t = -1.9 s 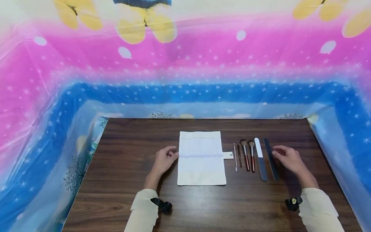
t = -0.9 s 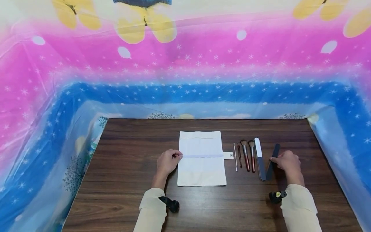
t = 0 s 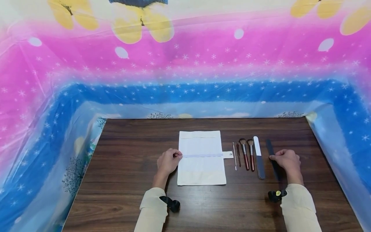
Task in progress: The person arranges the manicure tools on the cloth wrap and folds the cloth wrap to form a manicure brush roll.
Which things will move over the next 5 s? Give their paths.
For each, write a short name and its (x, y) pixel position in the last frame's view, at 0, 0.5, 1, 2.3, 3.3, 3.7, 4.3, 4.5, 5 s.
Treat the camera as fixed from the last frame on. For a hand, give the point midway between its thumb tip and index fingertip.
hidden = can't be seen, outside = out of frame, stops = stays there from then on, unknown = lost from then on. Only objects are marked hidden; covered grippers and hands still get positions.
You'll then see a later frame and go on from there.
black nail file: (274, 160) (274, 159) (271, 154) (239, 138) (213, 138) (201, 138) (193, 135) stops
right hand: (267, 155) (266, 154) (263, 146) (234, 133) (209, 134) (199, 135) (192, 133) (192, 134) (191, 136)

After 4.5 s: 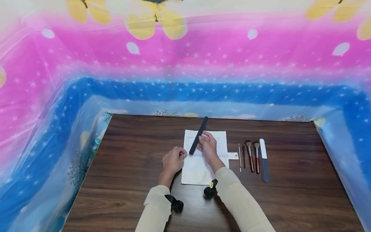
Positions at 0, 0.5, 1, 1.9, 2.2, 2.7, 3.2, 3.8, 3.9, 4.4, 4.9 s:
black nail file: (199, 135) (199, 136) (194, 140) (191, 146) (191, 145) (192, 145) (192, 147) (191, 153) (191, 154) (190, 157) (190, 157)
right hand: (197, 133) (196, 135) (193, 137) (189, 144) (189, 140) (191, 134) (190, 137) (189, 145) (189, 146) (189, 150) (202, 142)

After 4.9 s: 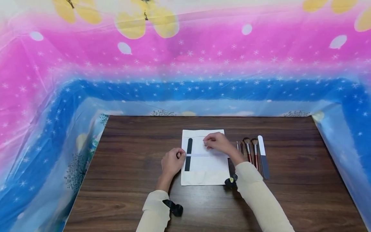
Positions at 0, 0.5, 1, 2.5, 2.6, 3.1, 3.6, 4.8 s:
white and grey nail buffer: (263, 156) (263, 156) (263, 156) (265, 152) (266, 150) (261, 147) (247, 143) (215, 139)
left hand: (182, 152) (188, 150) (191, 152) stops
right hand: (200, 141) (235, 140) (260, 148) (259, 146) (258, 145) (254, 140) (240, 138) (211, 134)

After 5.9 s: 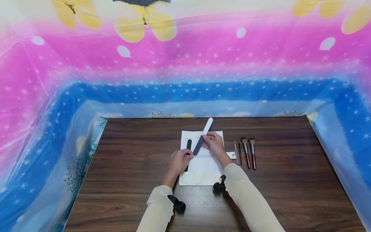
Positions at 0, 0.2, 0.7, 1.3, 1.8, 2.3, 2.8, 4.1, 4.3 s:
white and grey nail buffer: (203, 136) (203, 136) (202, 136) (201, 137) (197, 143) (197, 145) (197, 144) (197, 158) (197, 158)
right hand: (200, 134) (200, 135) (200, 134) (199, 135) (195, 140) (194, 140) (194, 131) (194, 145) (194, 146)

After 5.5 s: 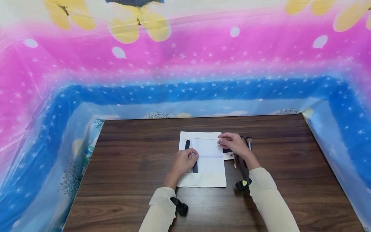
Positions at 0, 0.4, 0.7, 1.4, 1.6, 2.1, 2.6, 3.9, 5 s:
red-handled brush: (250, 149) (250, 149) (250, 149) (250, 152) (250, 152) (250, 149) (246, 142) (214, 141) (205, 141)
right hand: (214, 137) (238, 137) (247, 142) (243, 148) (243, 148) (243, 144) (240, 137) (210, 135) (202, 137)

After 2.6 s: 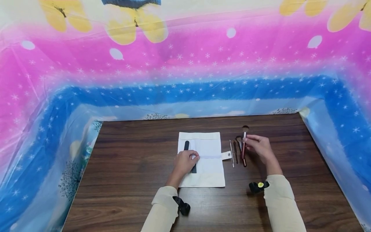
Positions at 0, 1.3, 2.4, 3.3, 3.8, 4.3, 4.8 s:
red-handled brush: (244, 142) (212, 141) (204, 141) (201, 148) (201, 148) (201, 154) (201, 158)
right hand: (238, 137) (208, 135) (201, 137) (197, 141) (197, 139) (197, 147) (197, 150)

